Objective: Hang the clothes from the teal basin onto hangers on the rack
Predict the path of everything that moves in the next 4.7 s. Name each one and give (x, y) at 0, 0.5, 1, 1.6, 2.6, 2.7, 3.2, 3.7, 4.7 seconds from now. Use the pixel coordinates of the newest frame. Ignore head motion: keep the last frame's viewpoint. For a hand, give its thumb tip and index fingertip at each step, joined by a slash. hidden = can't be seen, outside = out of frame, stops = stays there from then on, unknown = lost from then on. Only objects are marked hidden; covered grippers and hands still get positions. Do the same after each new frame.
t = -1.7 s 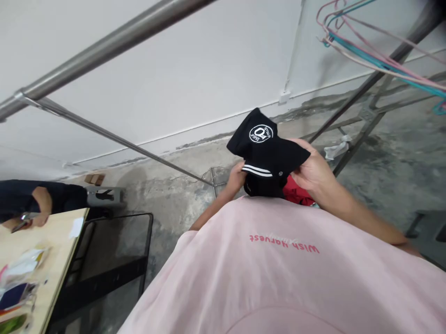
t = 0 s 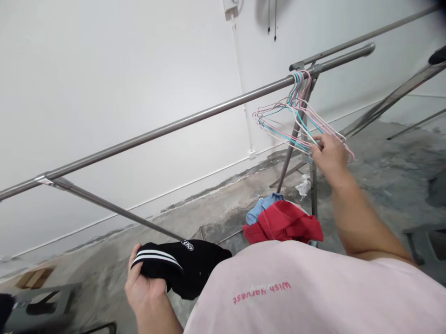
black cardigan with white-striped collar: (185, 264) (184, 268) (194, 249) (218, 228) (210, 238) (207, 239) (201, 234) (218, 232) (226, 164)
white hanger: (291, 125) (286, 139) (270, 212) (226, 210) (235, 199) (238, 198) (245, 220) (246, 222) (245, 181)
left hand: (146, 254)/(138, 247) (145, 257)/(138, 250) (166, 224)/(160, 215) (196, 195)/(191, 184) (178, 205)/(183, 207) (176, 206)/(181, 207) (187, 206)/(188, 206) (220, 212)/(218, 206) (208, 225)/(206, 218)
right hand: (311, 145)/(310, 142) (310, 155)/(310, 160) (272, 211)/(278, 216) (216, 230)/(219, 213) (234, 188)/(235, 193) (239, 190)/(239, 195) (245, 222)/(252, 228) (236, 215)/(245, 221) (244, 179)/(248, 176)

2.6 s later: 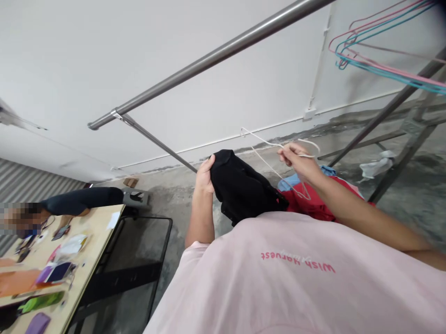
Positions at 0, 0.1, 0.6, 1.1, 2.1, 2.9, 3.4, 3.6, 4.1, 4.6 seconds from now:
black cardigan with white-striped collar: (242, 190) (240, 190) (236, 185) (253, 188) (281, 113) (268, 146) (246, 178) (245, 173) (287, 177) (295, 172)
white hanger: (279, 160) (282, 159) (285, 185) (285, 186) (308, 138) (280, 160) (260, 175) (259, 175) (252, 174) (269, 155)
left hand: (216, 154)/(221, 157) (214, 155)/(218, 157) (225, 156)/(226, 157) (260, 169)/(257, 163) (241, 179)/(240, 173) (230, 179)/(232, 177) (233, 178)/(235, 176) (236, 179)/(240, 177) (227, 190)/(227, 179) (229, 192)/(218, 183)
right hand: (280, 148)/(280, 154) (287, 150)/(284, 157) (285, 186)/(290, 193) (276, 177)/(284, 185) (311, 133)/(311, 133) (270, 149)/(279, 141) (259, 170)/(256, 167) (251, 172)/(253, 176) (238, 184)/(245, 185) (257, 147)/(254, 156)

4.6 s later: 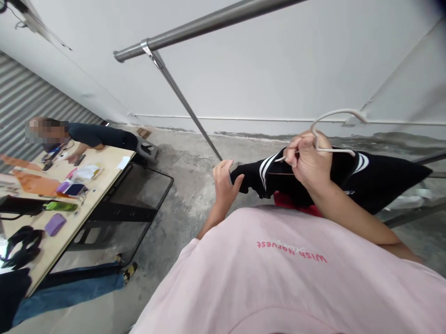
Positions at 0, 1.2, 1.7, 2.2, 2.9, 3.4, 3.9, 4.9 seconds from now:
black cardigan with white-striped collar: (334, 180) (223, 166) (201, 152) (202, 146) (203, 140) (196, 130) (202, 137) (213, 124)
white hanger: (314, 151) (200, 113) (167, 72) (171, 74) (174, 77) stops
left hand: (244, 174)/(235, 161) (200, 156)/(199, 136) (178, 104)/(175, 95) unknown
right hand: (309, 137)/(293, 147) (311, 191)/(308, 192) (315, 194)/(312, 196) (309, 191)/(306, 194) (307, 193)/(307, 196) (299, 193)/(300, 196) (301, 192)/(301, 195) unknown

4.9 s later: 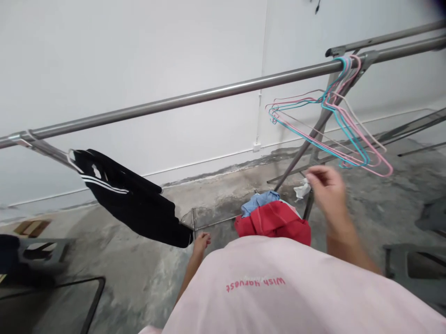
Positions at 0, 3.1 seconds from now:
teal hanger: (321, 132) (293, 223)
left hand: (210, 234)/(210, 235) (207, 246)/(207, 247)

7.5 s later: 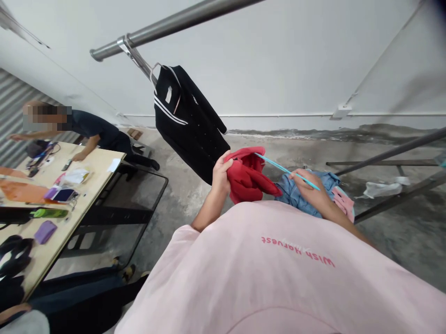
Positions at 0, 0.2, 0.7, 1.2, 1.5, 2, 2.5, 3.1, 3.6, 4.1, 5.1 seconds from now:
red jacket: (249, 174) (255, 174) (255, 179) (258, 163) (296, 107) (305, 145) (335, 191) (361, 200) (319, 180) (271, 176) (205, 179)
teal hanger: (286, 171) (295, 169) (299, 183) (301, 165) (342, 143) (316, 162) (295, 159) (326, 173) (290, 159) (259, 153) (202, 137)
left hand: (234, 159)/(230, 151) (244, 164)/(246, 161) (241, 160)/(248, 160) (277, 192)/(279, 168) (269, 187)/(267, 185) (250, 168)/(243, 172) unknown
right hand: (292, 176)/(290, 182) (302, 175)/(297, 179) (303, 188)/(300, 195) (298, 163)/(296, 170) (339, 153)/(333, 153) (309, 154)/(323, 149) (278, 156)/(290, 151) (313, 177)/(327, 166) (279, 164)/(280, 160) (278, 163)/(286, 155) (277, 189)/(280, 189)

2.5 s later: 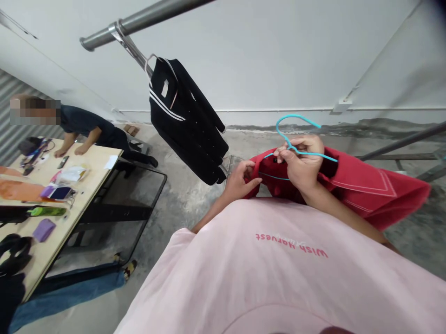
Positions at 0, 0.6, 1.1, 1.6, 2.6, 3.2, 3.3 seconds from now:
red jacket: (338, 186) (365, 195) (322, 174) (272, 172) (205, 176) (207, 143) (210, 138)
teal hanger: (296, 154) (329, 168) (291, 154) (259, 148) (200, 133) (184, 68) (187, 62)
right hand: (280, 151)/(293, 145) (318, 172)/(332, 160) (281, 159)/(282, 155) (279, 158)/(287, 150) (278, 184)/(280, 184) (280, 188)/(283, 189) (282, 189)/(285, 190)

